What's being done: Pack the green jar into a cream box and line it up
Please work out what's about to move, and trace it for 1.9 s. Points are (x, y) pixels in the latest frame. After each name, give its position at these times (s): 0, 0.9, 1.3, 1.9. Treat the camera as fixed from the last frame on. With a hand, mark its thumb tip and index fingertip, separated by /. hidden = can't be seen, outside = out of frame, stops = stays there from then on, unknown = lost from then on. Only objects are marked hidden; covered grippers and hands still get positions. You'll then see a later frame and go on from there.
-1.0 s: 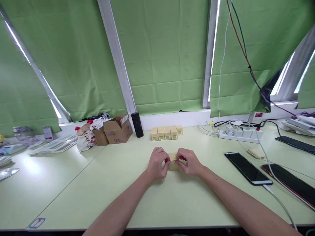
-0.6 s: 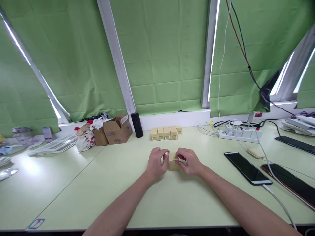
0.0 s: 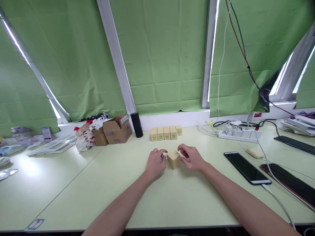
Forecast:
small cream cardboard box: (173, 159) (174, 157) (184, 138) (181, 135)
right hand: (181, 158)/(180, 152) (177, 162)/(176, 152) (185, 142)/(186, 135) (182, 134)/(184, 134)

